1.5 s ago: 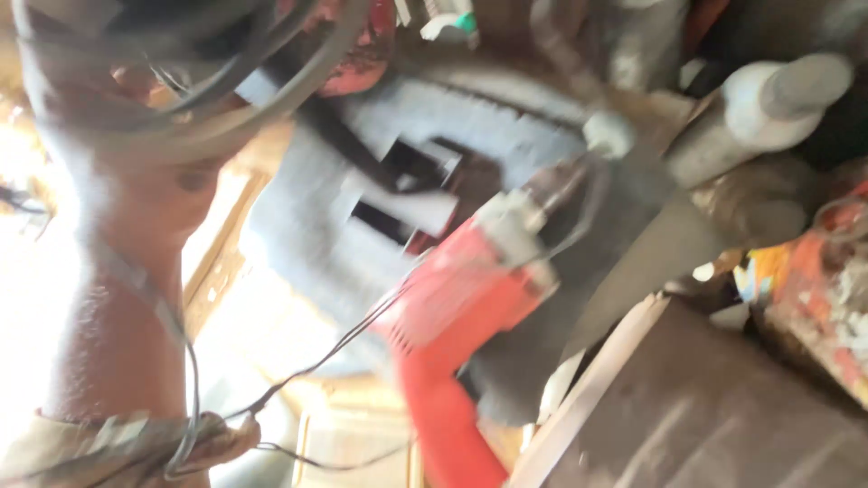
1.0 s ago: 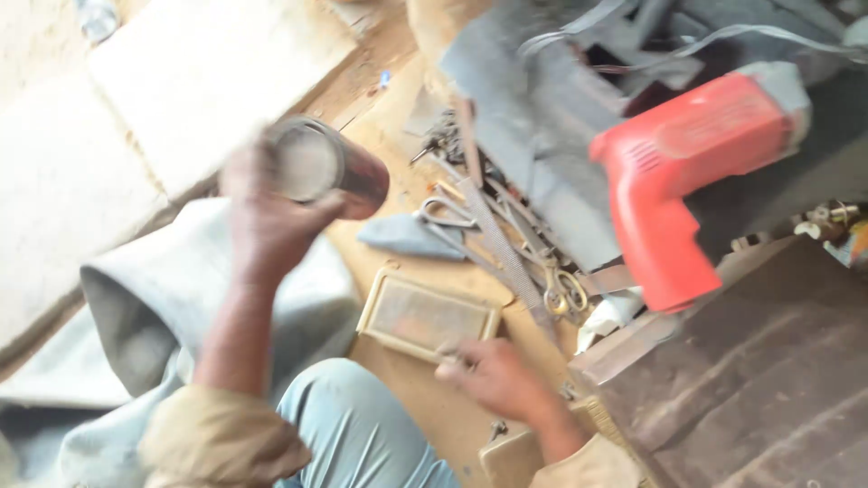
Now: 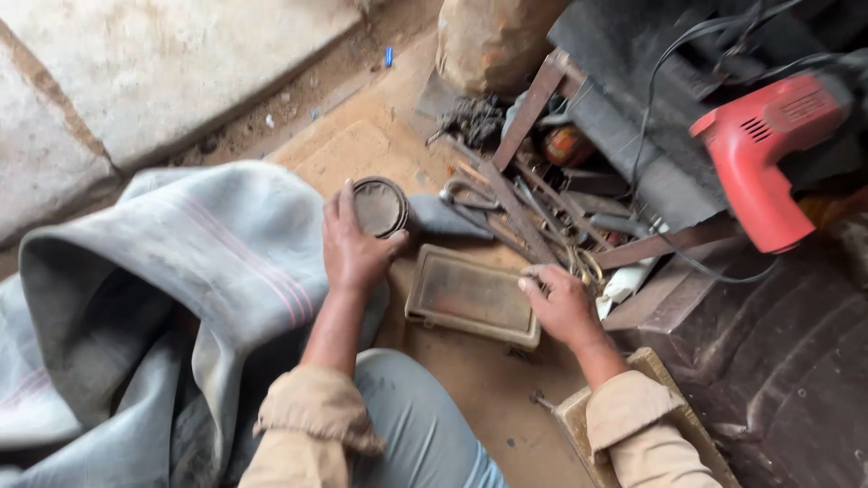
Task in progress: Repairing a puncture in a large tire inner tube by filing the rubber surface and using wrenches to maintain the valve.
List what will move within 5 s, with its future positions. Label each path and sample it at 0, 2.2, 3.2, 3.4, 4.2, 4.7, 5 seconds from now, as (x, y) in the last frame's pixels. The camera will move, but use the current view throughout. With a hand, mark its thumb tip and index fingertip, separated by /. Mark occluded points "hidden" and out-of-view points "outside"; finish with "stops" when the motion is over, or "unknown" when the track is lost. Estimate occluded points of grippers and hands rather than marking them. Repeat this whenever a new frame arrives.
tin can with orange label: (564, 144) (564, 144) (564, 144) (564, 144) (564, 144) (565, 133) (529, 168)
left hand: (402, 236)/(345, 182) outside (478, 50)/(460, 52) (406, 255)/(387, 242) (359, 382)/(324, 351) (338, 365)/(317, 345) (327, 374)/(311, 356)

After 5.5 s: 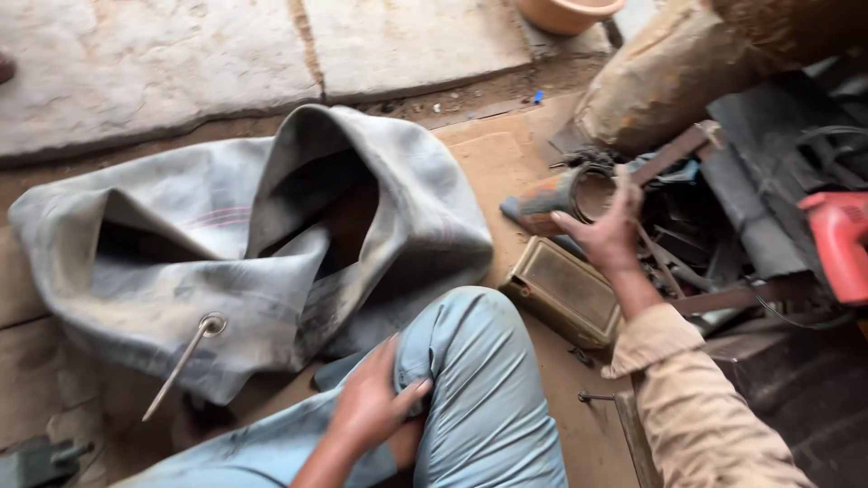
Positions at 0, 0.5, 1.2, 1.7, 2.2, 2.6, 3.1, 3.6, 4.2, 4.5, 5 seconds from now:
tin can with orange label: (570, 199) (511, 214) (517, 210) stops
left hand: (424, 384)/(390, 334) (392, 399)/(356, 357) (382, 392)/(367, 346) (533, 322)/(527, 293) (530, 312)/(524, 291) (563, 315)/(558, 293) (558, 325)/(546, 311) (562, 319)/(548, 304) (562, 322)/(540, 318) stops
right hand: (556, 218)/(624, 164) (510, 213)/(562, 172) (560, 209)/(598, 186) (682, 250)/(685, 242) (596, 251)/(601, 241) (568, 275)/(577, 258) (570, 295)/(586, 290) (638, 276)/(643, 277) (653, 277)/(671, 276) (649, 273)/(653, 271) (637, 208)/(635, 207)

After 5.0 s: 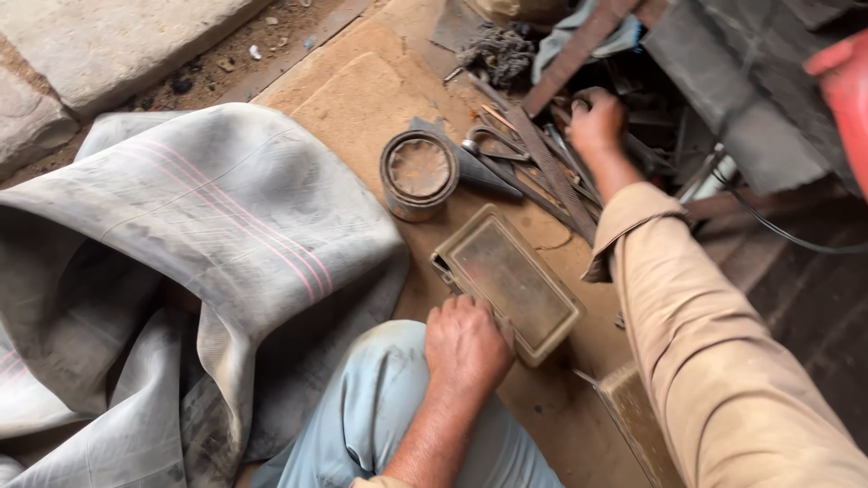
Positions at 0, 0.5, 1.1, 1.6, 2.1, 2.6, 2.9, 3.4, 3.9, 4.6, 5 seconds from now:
small hammer: hidden hidden hidden (589, 100) (653, 134) (570, 165) (421, 260) (405, 354) outside (592, 200) (612, 110)
left hand: (509, 323)/(483, 320) (504, 304)/(484, 308) (498, 300)/(479, 301) (496, 311)/(476, 306) (493, 328)/(475, 322) (474, 331)/(452, 302) (412, 335)/(409, 310) (315, 378)/(330, 388) outside (438, 374)/(425, 343) (394, 385)/(378, 360)
right hand: (573, 100)/(570, 99) (560, 86)/(554, 87) (574, 77)/(567, 81) (595, 128)/(618, 129) (619, 160)/(603, 174) (563, 196)/(547, 205) (459, 305)/(455, 317) (523, 313)/(512, 318) (565, 462)/(535, 448) (561, 282)/(554, 269) (589, 175)/(591, 184)

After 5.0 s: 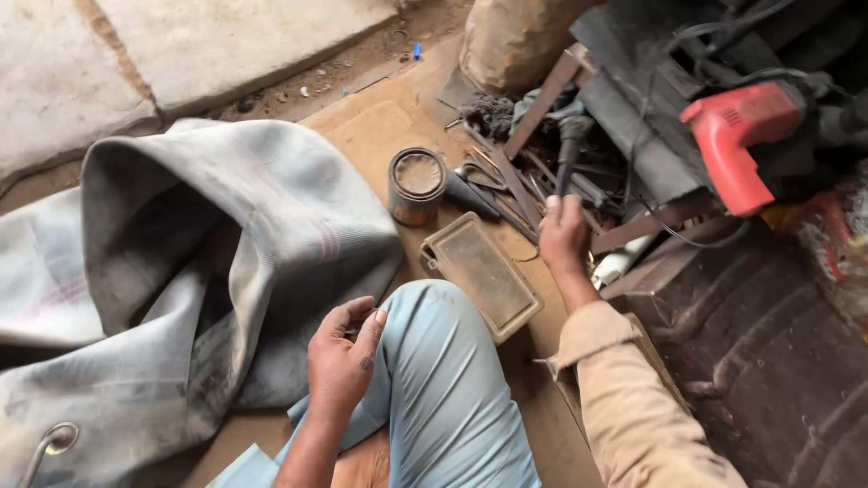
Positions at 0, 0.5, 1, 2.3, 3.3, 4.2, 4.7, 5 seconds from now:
small hammer: (567, 163) (428, 183) (240, 316) hidden hidden hidden hidden hidden
brown metal tool trunk with lid: (753, 352) (753, 352) (753, 352) (753, 352) (855, 426) (840, 401) outside outside
left hand: (384, 316)/(373, 303) (246, 394)/(233, 372) outside (558, 447)/(564, 403) (643, 385)/(640, 326) (684, 367)/(656, 280) (776, 312)/(740, 242) outside
right hand: (550, 209)/(553, 218) (437, 231)/(431, 236) (278, 287)/(269, 289) (730, 479)/(723, 467) outside outside outside outside

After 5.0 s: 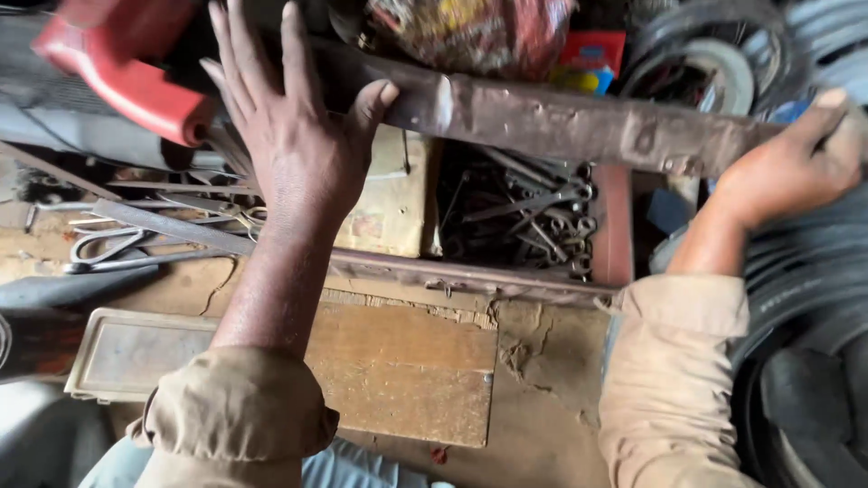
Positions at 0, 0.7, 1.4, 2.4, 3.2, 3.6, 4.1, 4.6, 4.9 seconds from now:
brown metal tool trunk with lid: (529, 119) (506, 112) (475, 91) (493, 116) (369, 346) hidden hidden hidden hidden
dark offset ring wrench: hidden hidden hidden hidden (262, 454) outside outside outside outside
left hand: (408, 102)/outside (440, 98)/(375, 0) (435, 99)/outside (432, 109)/(370, 6) (92, 487)/(117, 445) outside outside outside outside
right hand: (840, 100)/(806, 111) (582, 188)/(578, 185) (552, 185)/(557, 178) (525, 247)/(530, 237) (312, 481)/(308, 468) outside outside outside outside

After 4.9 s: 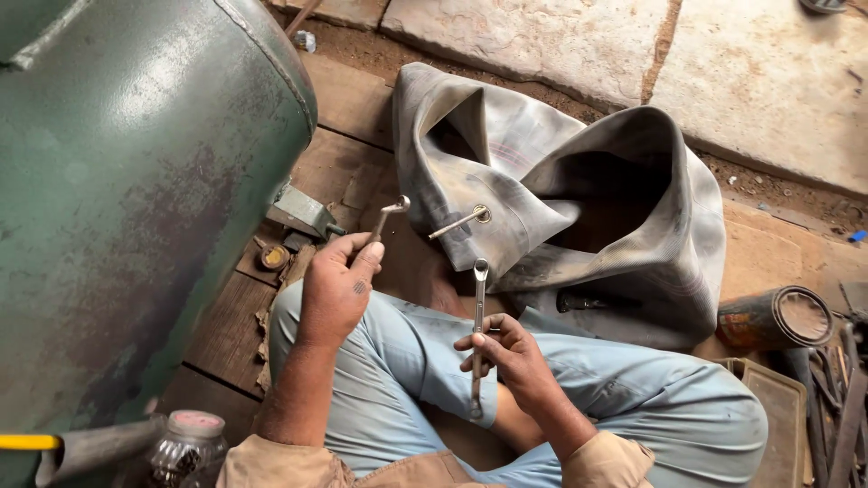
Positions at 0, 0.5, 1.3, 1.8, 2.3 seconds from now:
dark offset ring wrench: (369, 244) (420, 217) (476, 187) (452, 190) (443, 187)
silver ring wrench: (479, 336) (439, 319) (490, 323) (479, 320) (479, 320)
large grey inner tube: (556, 210) (556, 210) (525, 180) (536, 194) (546, 188)
left hand: (378, 245)/(378, 239) (424, 212)/(432, 213) (468, 194)/(486, 196) (452, 188)/(469, 195) (443, 190)/(456, 197)
right hand: (477, 335)/(476, 332) (449, 314)/(453, 310) (499, 324)/(503, 321) (548, 394)/(546, 380) unknown

